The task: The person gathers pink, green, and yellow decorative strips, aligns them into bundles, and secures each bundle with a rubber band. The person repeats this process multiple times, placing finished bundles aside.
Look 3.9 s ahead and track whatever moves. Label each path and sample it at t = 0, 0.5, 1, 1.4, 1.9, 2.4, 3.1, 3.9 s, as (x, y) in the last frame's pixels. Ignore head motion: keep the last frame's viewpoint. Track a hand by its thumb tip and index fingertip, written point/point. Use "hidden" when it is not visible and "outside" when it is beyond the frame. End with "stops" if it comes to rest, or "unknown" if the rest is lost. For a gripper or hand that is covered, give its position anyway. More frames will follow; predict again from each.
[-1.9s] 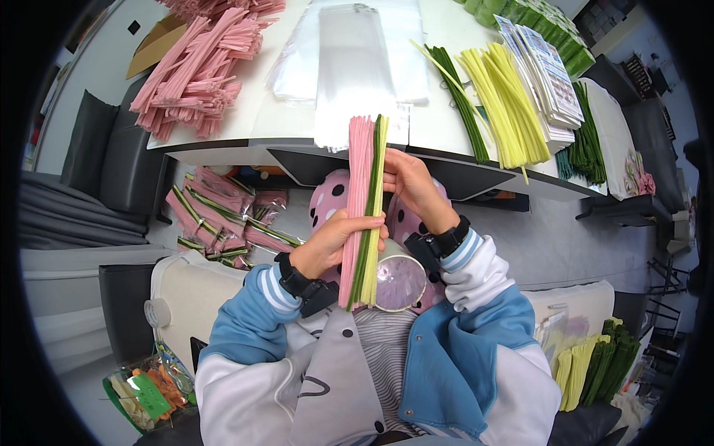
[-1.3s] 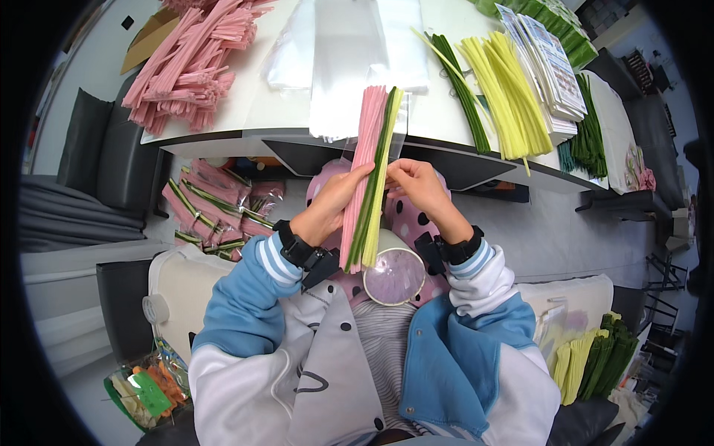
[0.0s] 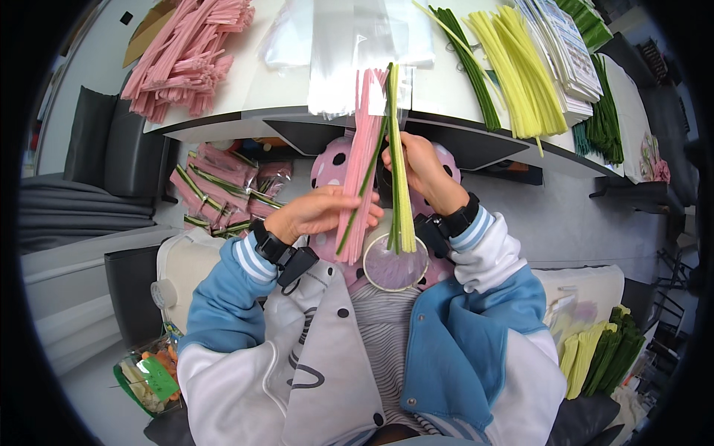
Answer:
bundle of pink, green and yellow pipe cleaners: (374, 162) (371, 138) (374, 107) (370, 85) (372, 69) (386, 55) (405, 40) (413, 35)
clear plastic bag: (384, 111) (381, 89) (383, 82) (380, 79) (382, 72) (391, 61) (409, 51) (414, 46)
left hand: (359, 197)/(376, 201) (383, 165)/(394, 160) (364, 144)/(378, 152) (382, 158)/(372, 163) (379, 162)/(380, 129) (383, 134)/(393, 95) (393, 115)/(404, 81) (403, 120)/(411, 85)
right hand: (396, 134)/(383, 143) (389, 116)/(385, 131) (401, 122)/(384, 127) (389, 132)/(382, 144) (395, 128)/(388, 143) (399, 137)/(397, 153) (421, 141)/(418, 154) (580, 149)/(582, 153)

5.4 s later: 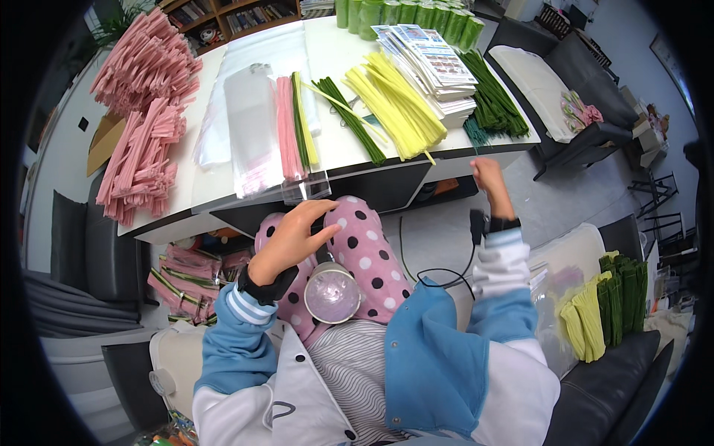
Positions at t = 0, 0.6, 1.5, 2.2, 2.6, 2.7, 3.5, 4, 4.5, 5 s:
clear plastic bag: (297, 134) (297, 134) (299, 139) (299, 144) stops
thin dark green wire stem: hidden (329, 237) (366, 216) (328, 158) hidden hidden hidden hidden hidden hidden
left hand: (337, 230)/(337, 204) (315, 214)/(337, 219) (302, 198)/(304, 207) (311, 204)/(315, 214) (292, 201)/(306, 210) (291, 201)/(304, 210) (299, 202)/(306, 209) (297, 207)/(303, 211) (297, 206)/(304, 210) (307, 203)/(311, 207)
right hand: (475, 159)/(469, 166) (399, 268)/(388, 272) (396, 256)/(390, 267) (334, 189)/(340, 198) (308, 212)/(308, 207) (311, 213)/(309, 208) (309, 212)/(312, 208) (306, 217)/(309, 212) (307, 215)/(310, 210) (314, 217)/(319, 211)

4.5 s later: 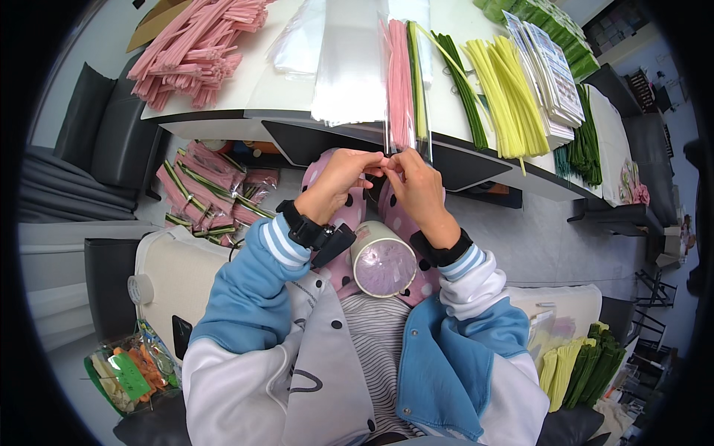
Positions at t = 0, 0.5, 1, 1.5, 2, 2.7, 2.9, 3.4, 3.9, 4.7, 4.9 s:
bundle of pink, green and yellow pipe cleaners: (405, 81) (405, 81) (405, 81) (405, 81) (405, 81) outside outside outside (426, 14) outside (426, 19)
clear plastic bag: (407, 91) (408, 93) (407, 89) (407, 91) (408, 92) outside outside outside (428, 9) outside (427, 21)
left hand: (380, 154)/(386, 162) (391, 155)/(392, 161) (382, 145)/(385, 150) (384, 145)/(384, 150) (355, 135)/(357, 119) outside unknown
right hand: (388, 169)/(394, 165) (397, 174)/(405, 171) (480, 240)/(488, 242) (414, 281)/(421, 272) (465, 220)/(469, 200) outside unknown

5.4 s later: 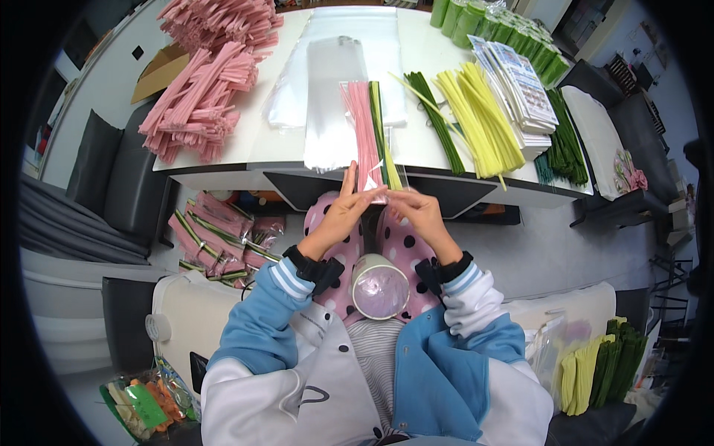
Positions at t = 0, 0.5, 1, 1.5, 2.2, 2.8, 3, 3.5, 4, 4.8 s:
bundle of pink, green and yellow pipe cleaners: (371, 134) (371, 141) (371, 144) (374, 148) (404, 174) (402, 174) (397, 174) (401, 165) (299, 143) (182, 183)
clear plastic bag: (375, 136) (374, 143) (375, 147) (376, 148) (404, 174) (402, 174) (397, 175) (401, 166) (299, 143) (182, 183)
left hand: (369, 199)/(383, 191) (360, 201)/(365, 205) (359, 197)/(363, 211) (377, 195)/(378, 191) (364, 241)/(369, 231) (363, 219)/(362, 221) (359, 221)/(357, 222) (359, 221)/(362, 217) (305, 210)/(306, 203) (211, 230)/(215, 227)
right hand: (395, 205)/(389, 197) (396, 196)/(386, 204) (403, 197)/(389, 205) (395, 197)/(397, 187) (427, 121)/(424, 119) (426, 115)/(426, 110) (436, 101)/(437, 99) (441, 97)/(434, 100) (328, 193)/(326, 194) (356, 173)/(345, 177)

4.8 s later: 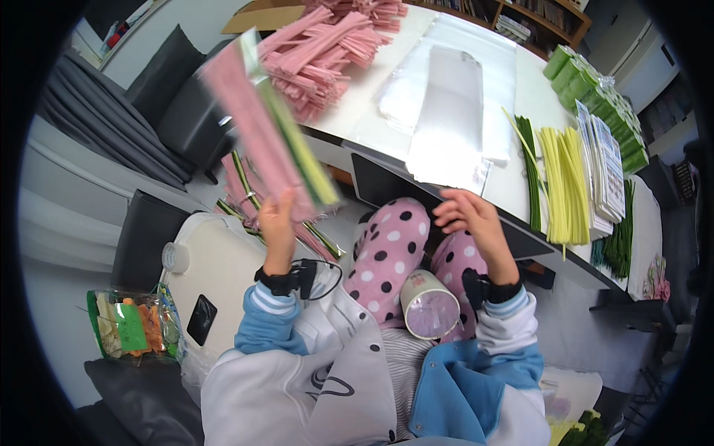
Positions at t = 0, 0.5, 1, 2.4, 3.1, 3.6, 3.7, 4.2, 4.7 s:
bunch of pink pipe cleaners: hidden hidden (322, 44) (439, 167) (441, 167) (465, 179) (466, 180) (469, 209) (463, 210)
bunch of dark green pipe cleaners: (530, 173) (530, 173) (530, 173) (530, 173) (529, 159) (493, 175) (492, 186) (509, 218) (513, 226)
left hand: (287, 192)/(291, 190) (243, 102)/(220, 95) (317, 56)/(311, 49) (450, 148)/(453, 140) (457, 159)/(458, 151) (488, 156)/(491, 151) (493, 166)/(493, 160) (499, 216)/(499, 206) (496, 222)/(494, 200)
right hand: (458, 197)/(443, 195) (487, 205)/(474, 206) (493, 211)/(482, 212) (536, 198)/(543, 191) (526, 194)/(540, 186) (496, 249)/(510, 224) (482, 259)/(498, 234) (484, 252)/(484, 241) (488, 257)/(479, 259)

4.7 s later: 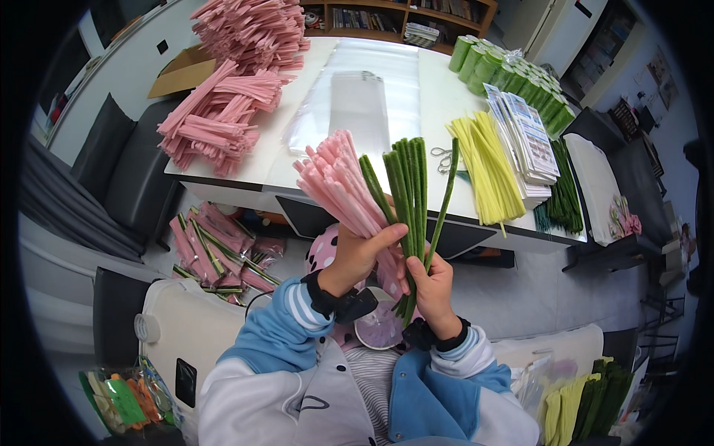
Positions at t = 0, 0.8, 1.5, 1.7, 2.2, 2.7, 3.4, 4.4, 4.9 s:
bunch of pink pipe cleaners: (366, 223) (376, 236) (362, 218) (339, 204) (365, 203) (371, 213) (365, 215) (386, 216) (387, 226)
bunch of dark green pipe cleaners: (413, 223) (426, 221) (442, 218) (475, 181) (459, 174) stops
bunch of yellow pipe cleaners: hidden hidden hidden hidden hidden hidden (500, 152) (424, 196) (417, 205)
left hand: (400, 225)/(395, 204) (403, 245)/(410, 221) (388, 217)/(396, 212) (360, 194)/(370, 194) (383, 189)/(389, 187) (376, 186)/(379, 177) (374, 194)/(375, 182) (410, 198)/(410, 192) (413, 210)/(410, 204)
right hand: (409, 258)/(402, 262) (409, 255)/(404, 250) (424, 233)/(411, 236) (462, 195)/(453, 202) (377, 256)/(376, 236) (451, 219)/(452, 205) (516, 175)/(516, 176) (428, 263)/(427, 264) (422, 268)/(426, 266)

